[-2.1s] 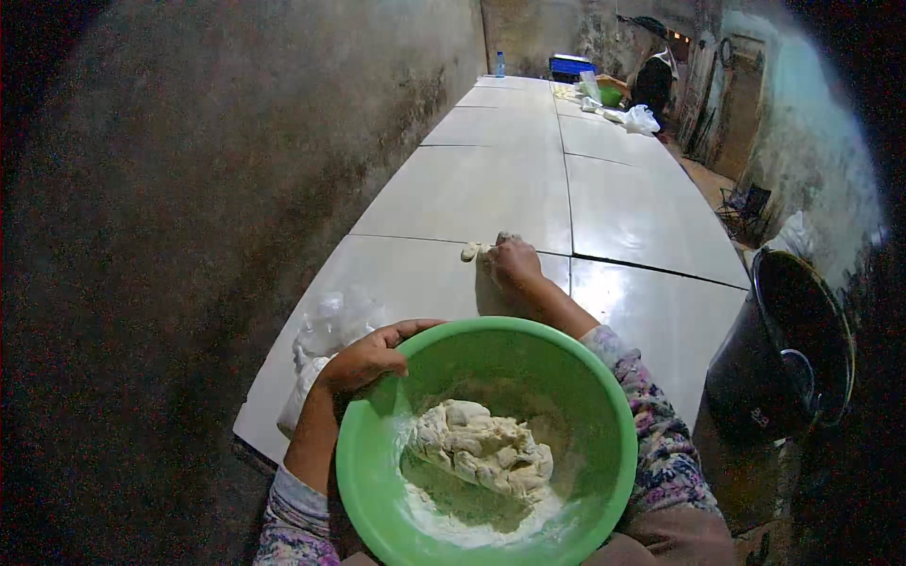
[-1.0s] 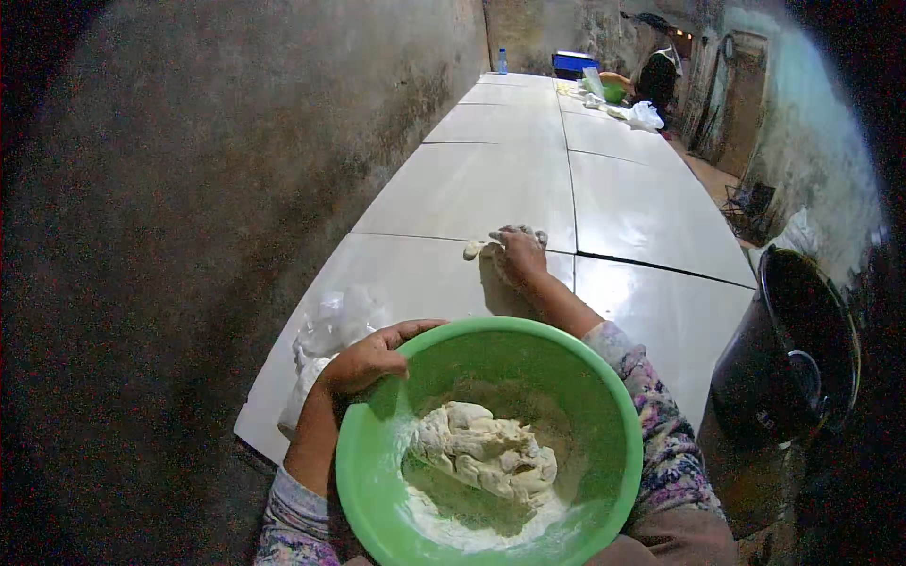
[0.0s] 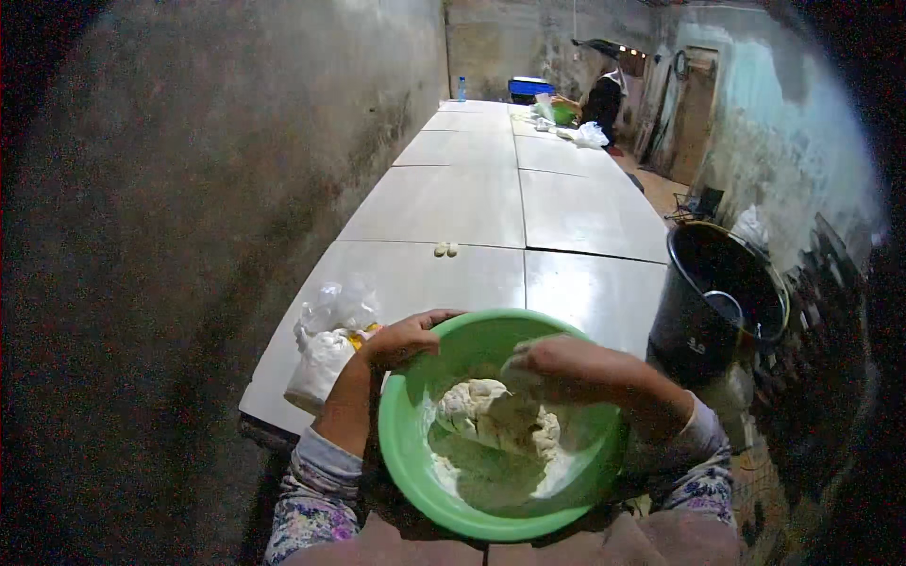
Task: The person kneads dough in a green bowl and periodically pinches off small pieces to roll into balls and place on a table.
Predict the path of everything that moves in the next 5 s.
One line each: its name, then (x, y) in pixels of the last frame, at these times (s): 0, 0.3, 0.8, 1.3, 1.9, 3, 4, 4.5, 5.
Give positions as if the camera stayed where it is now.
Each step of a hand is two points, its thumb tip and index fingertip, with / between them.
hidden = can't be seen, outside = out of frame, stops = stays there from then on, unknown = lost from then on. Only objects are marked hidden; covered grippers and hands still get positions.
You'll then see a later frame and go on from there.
large dough lump: (493, 416) (489, 413) (492, 426) (489, 427) (492, 434) (498, 457) (486, 454) stops
left hand: (442, 344)/(469, 316) (448, 353)/(458, 312) (473, 438)/(483, 393) (468, 415)/(480, 391) (477, 419)/(487, 398) (468, 449)/(496, 432) (479, 446)/(500, 438) (482, 477)/(503, 461) (528, 343)/(517, 356)
right hand: (528, 387)/(511, 370) (523, 418)/(506, 394) (510, 428)/(489, 406) (498, 421)/(488, 402) (502, 432)/(486, 415) (568, 443)/(540, 430) (515, 450)/(484, 422) (542, 368)/(536, 348) (527, 388)/(507, 378)

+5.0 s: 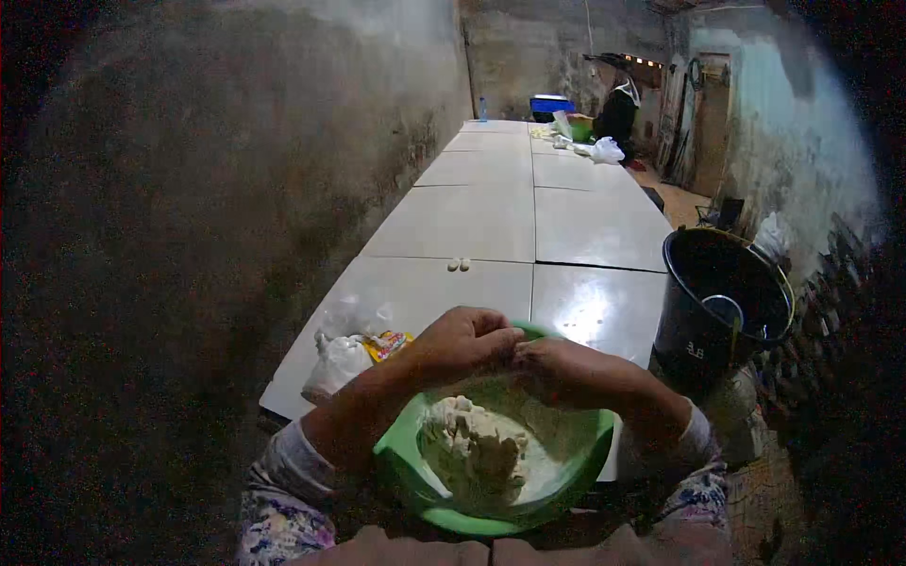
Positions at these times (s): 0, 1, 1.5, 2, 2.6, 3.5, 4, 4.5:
small dough ball: (512, 354) (491, 359) (492, 363) (510, 348) (494, 366) (487, 369) (526, 348) (516, 351)
left hand: (519, 342)/(512, 356) (486, 375)/(503, 367) (487, 378)/(495, 369) (499, 352)/(497, 353) (485, 391)/(489, 385) (490, 388)/(496, 374) (521, 349)/(512, 334) (508, 361)/(519, 356)
right hand: (523, 387)/(504, 378) (506, 363)/(501, 356) (506, 375)/(502, 366) (513, 368)/(511, 352) (508, 376)/(498, 367) (515, 381)/(506, 374) (553, 362)/(535, 353) (523, 373)/(517, 370)

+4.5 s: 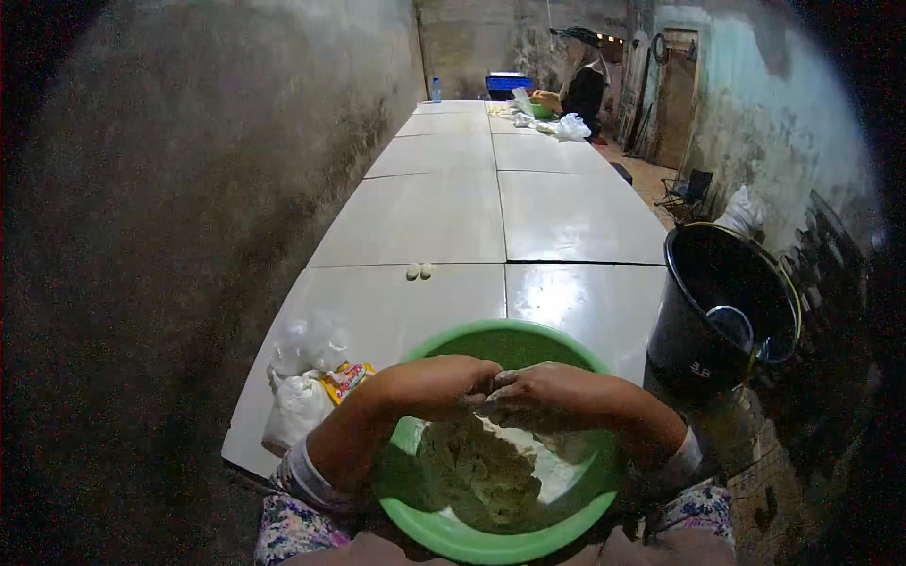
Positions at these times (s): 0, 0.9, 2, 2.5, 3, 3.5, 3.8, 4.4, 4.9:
small dough ball: (494, 386) (496, 358) (498, 342) (505, 352) (501, 347) (499, 349) (509, 349) (507, 344) (505, 338)
left hand: (485, 400)/(498, 389) (493, 373)/(499, 364) (493, 354)/(502, 349) (496, 360)/(513, 352) (506, 359)/(514, 354) (500, 356)/(514, 355) (506, 357)/(519, 353) (492, 335)/(504, 344) (503, 343)/(511, 334)
right hand: (504, 413)/(497, 406) (515, 373)/(505, 356) (522, 366)/(517, 334) (523, 351)/(519, 333) (517, 357)/(525, 346) (515, 364)/(507, 340) (527, 355)/(518, 334) (520, 352)/(512, 332) (513, 352)/(512, 328)

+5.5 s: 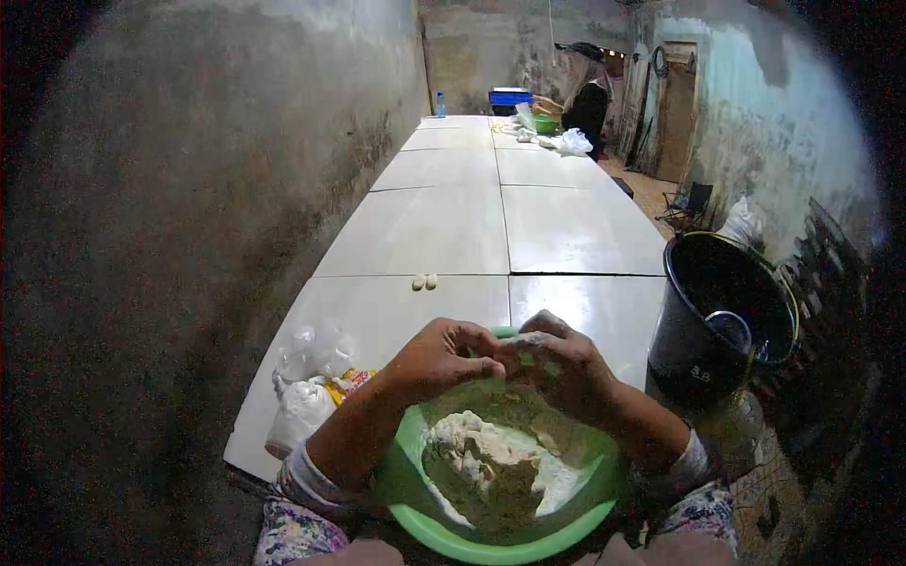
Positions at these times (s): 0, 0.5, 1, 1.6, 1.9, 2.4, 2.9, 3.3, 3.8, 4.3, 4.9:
left hand: (504, 358)/(506, 354) (510, 360)/(523, 357) (511, 370)/(527, 362) (509, 345)/(523, 345) (501, 350)/(515, 344) (512, 359)/(532, 365) (513, 366)/(524, 348) (511, 381)/(519, 361) (511, 372)/(503, 331) (508, 380)/(526, 340) (507, 377)/(526, 368)
right hand: (519, 360)/(514, 345) (523, 361)/(532, 354) (525, 360)/(521, 341) (526, 363)/(523, 333) (520, 374)/(507, 334) (531, 370)/(523, 352) (523, 371)/(518, 338) (531, 361)/(534, 345) (523, 373)/(517, 352) (517, 370)/(498, 350) (516, 383)/(508, 355)

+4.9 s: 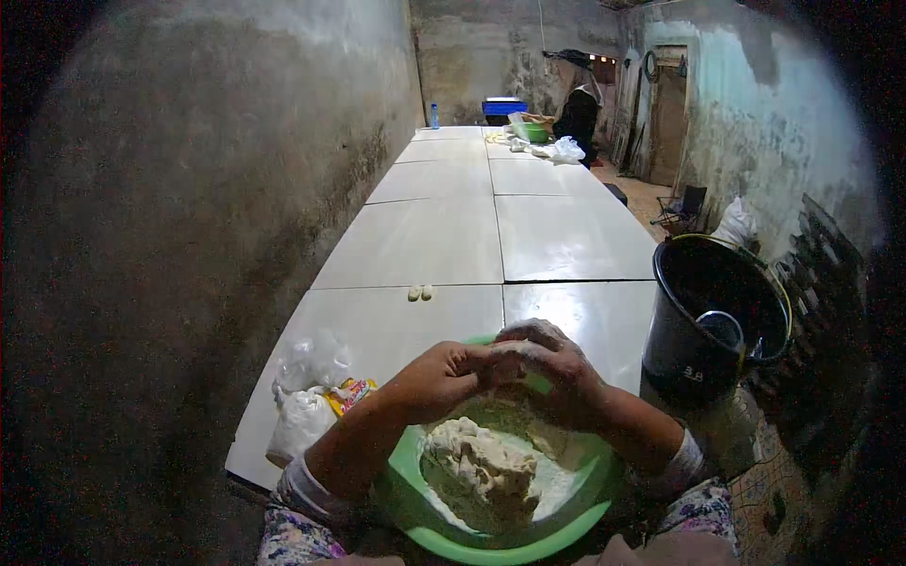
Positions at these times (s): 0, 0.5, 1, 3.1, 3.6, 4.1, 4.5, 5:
left hand: (499, 382)/(517, 373) (503, 371)/(518, 367) (501, 366)/(515, 377) (406, 375)/(500, 338) (338, 397)/(419, 328) (365, 486)/(384, 358) (412, 480)/(405, 360) (415, 463)/(427, 347)
right hand: (508, 388)/(498, 360) (510, 382)/(509, 365) (516, 380)/(510, 361) (444, 525)/(388, 440) unknown

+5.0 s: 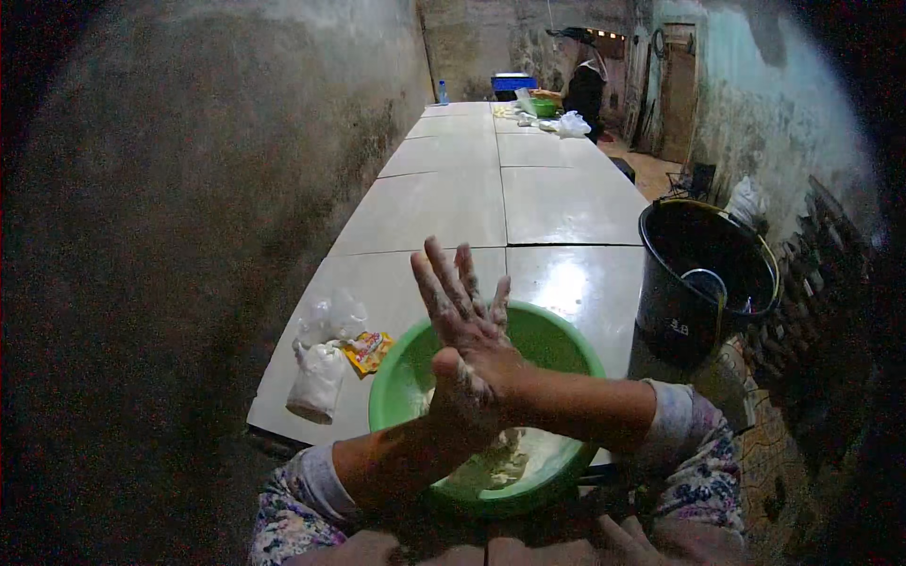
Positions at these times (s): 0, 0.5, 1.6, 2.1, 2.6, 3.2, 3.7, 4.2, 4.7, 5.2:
small dough ball: hidden hidden (483, 362) (480, 333) (481, 292) (489, 289) (481, 293) (484, 287) (489, 289) (493, 286)
left hand: (418, 370)/(431, 277) (417, 317)/(479, 281) (476, 328)/(479, 315) (462, 304)/(486, 296) (484, 306)/(484, 232) (476, 271)/(495, 282) (480, 285)/(488, 302) (483, 294)/(493, 299) (490, 293)/(499, 304) (493, 302)/(497, 315)
right hand: (415, 363)/(426, 259) (428, 326)/(439, 240) (524, 240)/(516, 185) (529, 254)/(492, 237) (512, 292)/(493, 260) (501, 288)/(493, 273) (504, 294)/(495, 283) (503, 292)/(491, 269) (508, 291)/(498, 283) (506, 284)/(498, 279)

